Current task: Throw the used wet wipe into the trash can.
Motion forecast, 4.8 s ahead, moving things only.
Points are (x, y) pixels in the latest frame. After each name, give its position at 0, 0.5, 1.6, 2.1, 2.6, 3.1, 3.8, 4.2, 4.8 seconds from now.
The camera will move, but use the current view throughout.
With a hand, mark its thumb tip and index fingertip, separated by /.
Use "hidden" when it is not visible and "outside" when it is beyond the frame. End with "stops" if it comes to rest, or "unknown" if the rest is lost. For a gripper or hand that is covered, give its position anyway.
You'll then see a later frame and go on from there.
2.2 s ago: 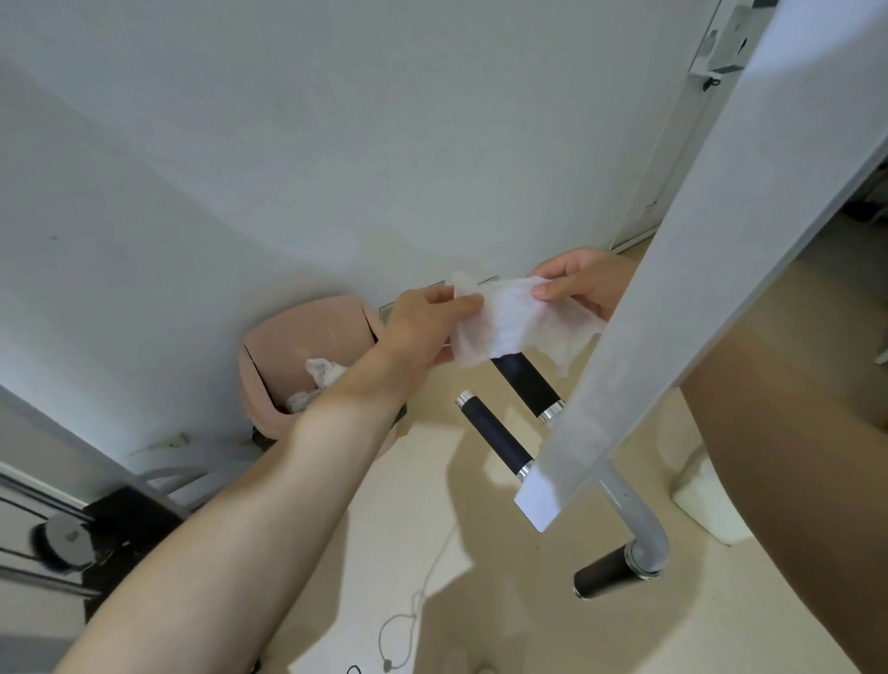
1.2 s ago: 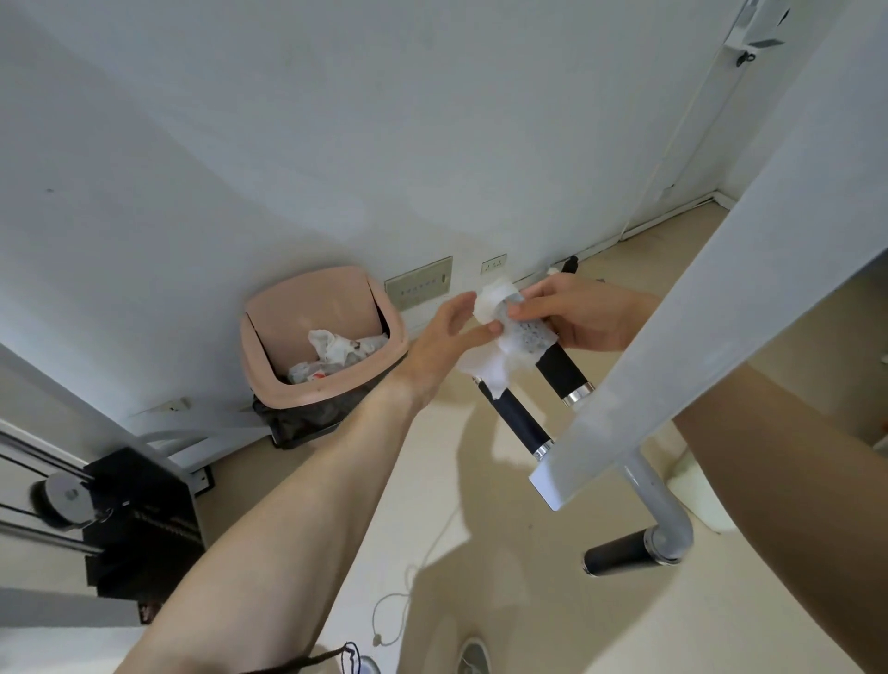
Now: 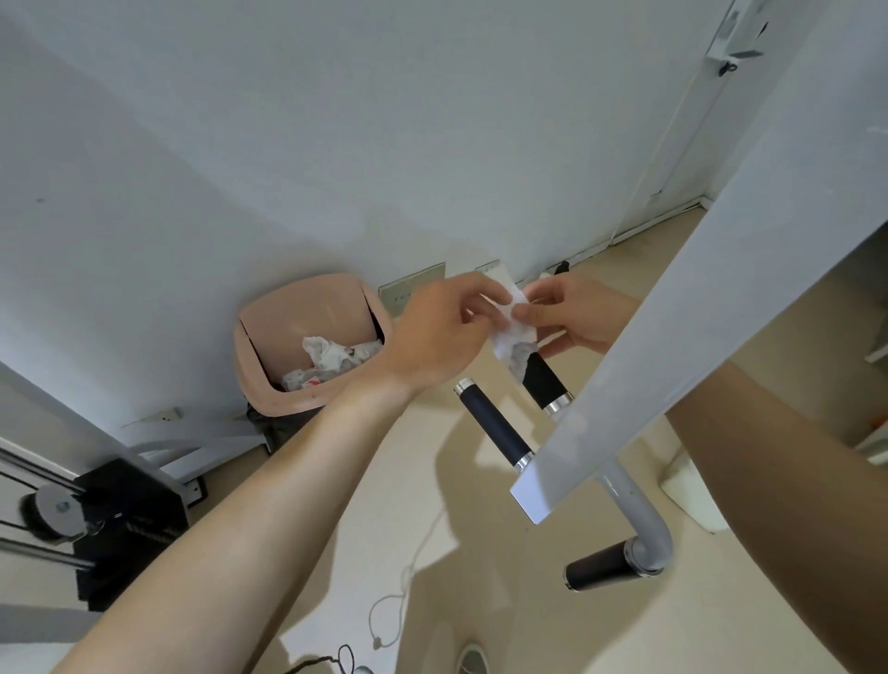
white wet wipe: (513, 328) (530, 357) (562, 388) (565, 388) (557, 403) (571, 400) (527, 379) (496, 305) (502, 306)
left hand: (483, 323)/(513, 302) (512, 359)/(504, 355) (535, 381)/(546, 366) (531, 374)/(523, 367) (524, 395)/(523, 377) (556, 373)/(546, 378) (518, 356)/(555, 350) (488, 269)/(481, 303) (520, 317)/(521, 301)
right hand: (510, 308)/(506, 314) (639, 331)/(598, 331) (663, 337)/(644, 345) (661, 336)/(633, 339) (656, 343)/(609, 355) (673, 336)/(646, 338) (663, 341)/(634, 340) stops

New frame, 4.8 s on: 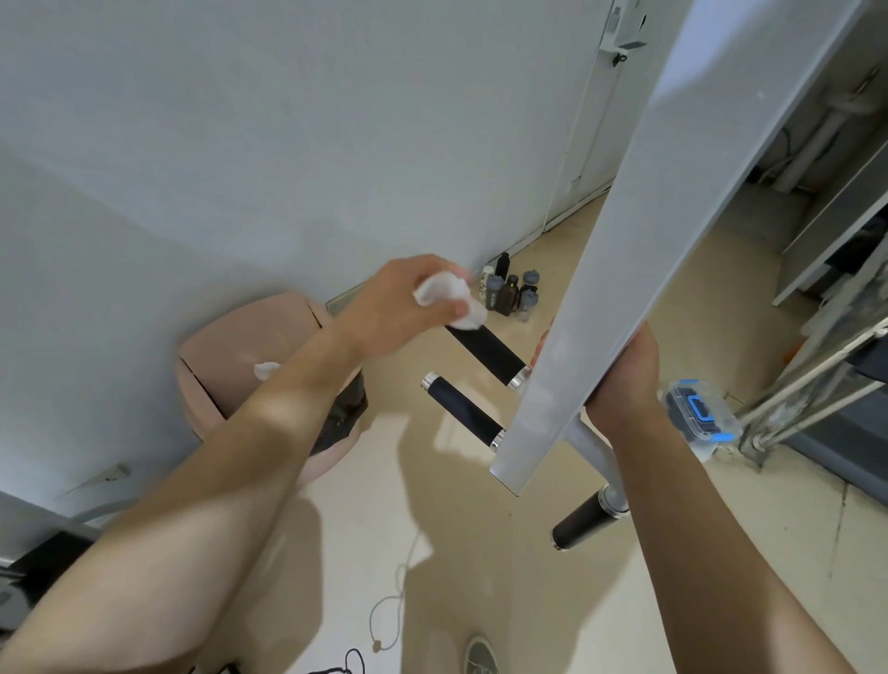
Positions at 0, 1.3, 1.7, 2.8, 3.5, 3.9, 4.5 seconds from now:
white wet wipe: (451, 297) (466, 316) (490, 328) (500, 365) (464, 355) (493, 368) hidden
left hand: (469, 305)/(467, 290) (440, 310)/(464, 288) (457, 327)/(475, 326) (473, 390)/(498, 356) (475, 364)/(482, 363) (497, 374)/(492, 391) (519, 291)/(483, 291)
right hand: (595, 310)/(570, 314) (593, 313)/(566, 322) (590, 310)/(562, 322) (594, 307)/(570, 317) (594, 308)/(569, 318) (598, 310)/(572, 317) (522, 296)/(520, 303)

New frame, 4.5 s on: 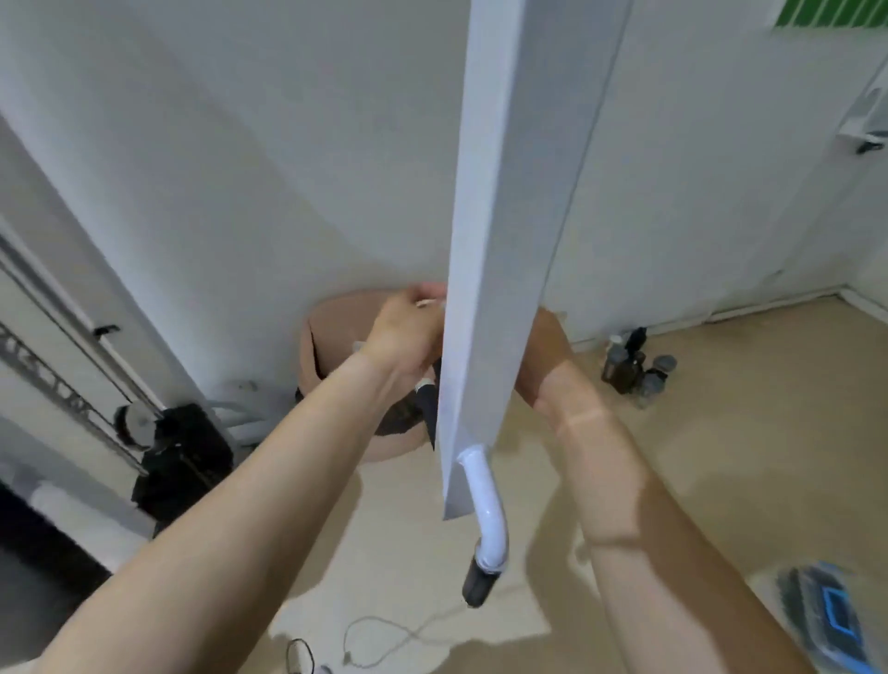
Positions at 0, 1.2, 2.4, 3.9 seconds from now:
white wet wipe: hidden (427, 310) (429, 319) (530, 305)
left hand: (473, 309)/(459, 306) (504, 395)/(462, 404) (467, 401)/(450, 403) (528, 302)/(534, 310)
right hand: (476, 315)/(466, 318) (445, 300)/(441, 304) (427, 343)/(422, 341) (529, 307)/(527, 307)

